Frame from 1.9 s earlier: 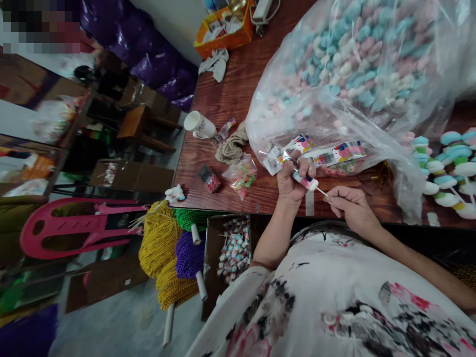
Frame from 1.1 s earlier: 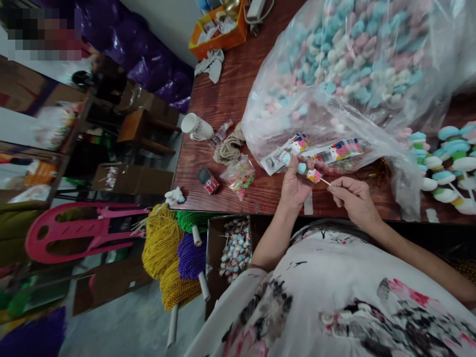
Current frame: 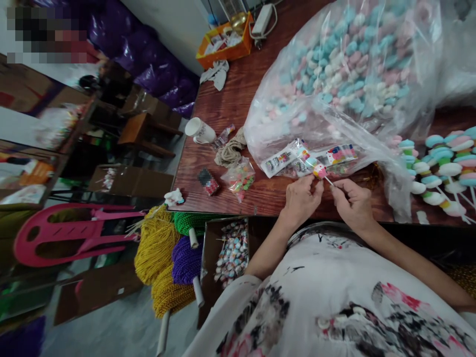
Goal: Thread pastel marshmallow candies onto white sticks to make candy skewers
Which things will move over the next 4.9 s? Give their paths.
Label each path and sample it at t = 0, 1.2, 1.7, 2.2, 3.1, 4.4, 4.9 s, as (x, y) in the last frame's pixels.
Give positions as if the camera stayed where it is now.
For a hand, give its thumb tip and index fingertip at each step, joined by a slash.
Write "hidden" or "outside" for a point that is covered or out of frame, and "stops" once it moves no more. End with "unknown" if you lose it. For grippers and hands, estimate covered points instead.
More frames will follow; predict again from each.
pastel marshmallow skewer: (313, 166) (308, 177) (328, 192) (346, 199) (337, 226) (308, 196) (312, 203)
clear printed candy wrapper: (311, 164) (306, 176) (326, 193) (345, 201) (334, 227) (307, 199) (310, 206)
left hand: (320, 182)/(318, 183) (325, 199)/(326, 209) (340, 189)/(333, 195) (352, 185)/(350, 192) (369, 220)/(357, 226) (316, 184)/(315, 191) (319, 190)/(320, 198)
right hand: (334, 188)/(331, 192) (332, 186)/(327, 191) (352, 182)/(343, 182) (356, 187)/(353, 190) (374, 213)/(357, 213) (348, 192)/(350, 195) (350, 185)/(348, 186)

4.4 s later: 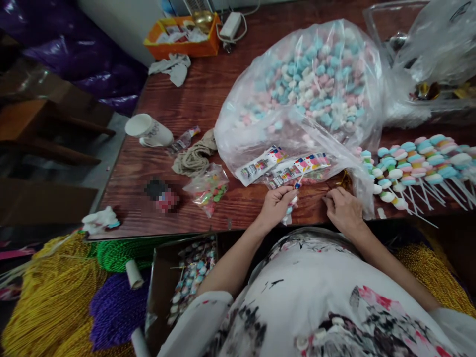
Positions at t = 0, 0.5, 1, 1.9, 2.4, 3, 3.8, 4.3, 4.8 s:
pastel marshmallow skewer: (291, 204) (296, 210) (314, 220) (319, 212) (317, 220) (329, 205) (309, 246) (309, 228) (311, 178)
clear printed candy wrapper: (290, 207) (294, 214) (312, 223) (317, 215) (315, 223) (328, 207) (306, 245) (306, 227) (308, 176)
gold twist tie: hidden hidden hidden (345, 189) (318, 198) (340, 195) (336, 219) (333, 238) hidden
left hand: (298, 191)/(296, 199) (302, 197)/(303, 204) (330, 203)/(328, 206) (331, 200)/(328, 209) (329, 204)/(324, 216) (343, 204)/(337, 211) (337, 264)/(332, 258) (325, 237)/(313, 237) (321, 219)/(323, 217)
right hand: (324, 197)/(326, 200) (326, 190)/(324, 192) (331, 202)/(326, 207) (348, 198)/(347, 199) (329, 205)/(319, 199) (338, 208)/(336, 206) (352, 256)/(339, 257) (338, 235)/(335, 240) (325, 187)/(324, 195)

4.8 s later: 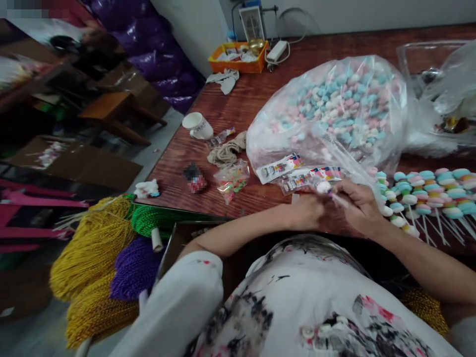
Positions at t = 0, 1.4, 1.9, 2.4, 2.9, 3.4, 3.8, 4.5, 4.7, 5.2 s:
pastel marshmallow skewer: hidden hidden hidden hidden hidden (396, 216) (354, 224) (347, 219) (346, 218) (350, 214)
clear printed candy wrapper: hidden hidden hidden hidden (315, 171) (318, 172) (322, 176) (332, 176) (332, 181) (332, 193)
left hand: (326, 227)/(328, 226) (242, 227)/(245, 228) (308, 186)/(311, 182) (307, 180)/(310, 179) (301, 182)/(304, 181) (302, 180)/(303, 180) (301, 180)/(301, 183) (326, 186)/(321, 190) (330, 191)/(323, 195) (333, 201)/(325, 204)
right hand: (334, 195)/(331, 203) (312, 234)/(307, 238) (340, 234)/(333, 233) (432, 243)/(430, 232) (422, 211)/(408, 204) (448, 220)/(436, 214) (379, 227)/(370, 226) unknown

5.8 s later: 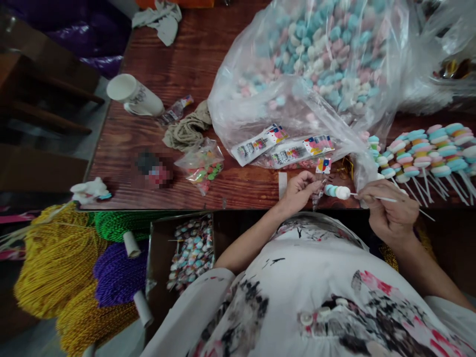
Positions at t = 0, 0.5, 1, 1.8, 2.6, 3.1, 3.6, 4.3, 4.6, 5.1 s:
pastel marshmallow skewer: (338, 191) (339, 190) (365, 187) (355, 188) (350, 191) (347, 198) (346, 193) (339, 194) (335, 197) (336, 192)
clear printed candy wrapper: (321, 177) (325, 179) (314, 183) (313, 189) (319, 197) (324, 206) (324, 197) (317, 199) stops
left hand: (326, 183)/(314, 186) (318, 187)/(312, 190) (307, 191)/(305, 186) (309, 193)/(300, 196) (311, 201)/(308, 203) (312, 210)/(310, 211) (316, 208)/(311, 207) (320, 211)/(322, 195) (327, 213)/(328, 192) (330, 210)/(326, 196)
right hand: (366, 197)/(359, 200) (370, 190)/(364, 195) (425, 188)/(417, 193) (419, 189)/(409, 197) (407, 183)/(401, 183) (395, 182)/(389, 182) (394, 191)/(386, 192) (391, 183)/(383, 187) (384, 184)/(378, 187) (385, 179)/(379, 185)

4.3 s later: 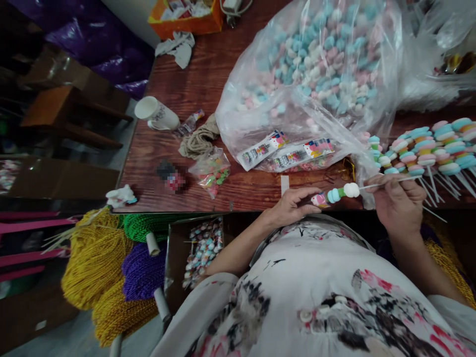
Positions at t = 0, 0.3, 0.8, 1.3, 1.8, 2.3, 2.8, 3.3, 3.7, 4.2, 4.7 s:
pastel marshmallow skewer: (338, 194) (333, 197) (335, 193) (335, 194) (332, 194) (341, 188) (328, 195) (325, 195) (324, 200) (313, 185) (319, 191)
clear printed candy wrapper: (317, 200) (317, 201) (318, 198) (322, 197) (326, 196) (323, 191) (323, 196) (326, 195) (322, 201) (312, 187) (318, 193)
left hand: (320, 212)/(322, 196) (326, 214)/(328, 193) (330, 210)/(327, 197) (342, 213)/(323, 199) (351, 215)/(332, 198) (311, 195)/(314, 192) (343, 211)/(329, 202) (352, 209)/(337, 200) (336, 187)/(337, 188) (321, 165)/(323, 168) (319, 178)/(325, 176)
right hand: (388, 182)/(381, 186) (381, 183)/(375, 187) (382, 179)/(377, 185) (372, 175)/(368, 182) (358, 181)/(354, 187) (376, 173)/(371, 181) (356, 188)/(353, 192) (345, 184)/(341, 183) (361, 167)/(352, 171) (344, 175)/(347, 152) (330, 184)/(330, 185)

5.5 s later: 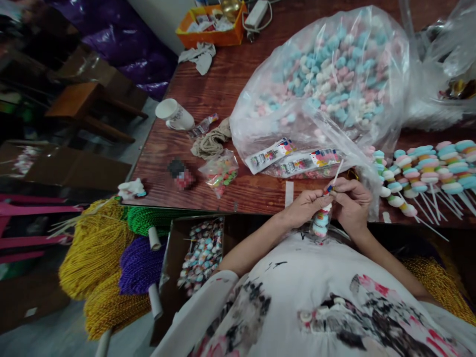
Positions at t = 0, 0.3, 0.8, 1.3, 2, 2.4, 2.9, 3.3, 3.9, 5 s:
pastel marshmallow skewer: (322, 218) (307, 219) hidden hidden (290, 205) (309, 209) (310, 209) (310, 217) (309, 229) (313, 184)
clear printed candy wrapper: (321, 220) (307, 221) hidden hidden (289, 208) (308, 211) (309, 211) (308, 218) (307, 230) (311, 182)
gold twist tie: hidden hidden hidden hidden hidden (322, 192) (323, 190) (325, 188) (333, 219) (323, 190)
left hand: (336, 198)/(327, 207) (330, 203)/(322, 210) (317, 216)/(315, 219) (320, 225)/(315, 230) (300, 191)/(299, 196) (320, 198)/(318, 206) (322, 200)/(320, 207) (329, 197)/(328, 201) (332, 225)/(329, 224) (333, 213)/(331, 213)
right hand: (330, 192)/(336, 194) (334, 197)/(329, 193) (330, 214)/(327, 219) (328, 218)/(325, 224) (335, 189)/(333, 194) (333, 191)/(326, 187) (330, 201)/(314, 193) (329, 201)/(329, 200) (343, 223)/(330, 225) (325, 192)/(325, 201)

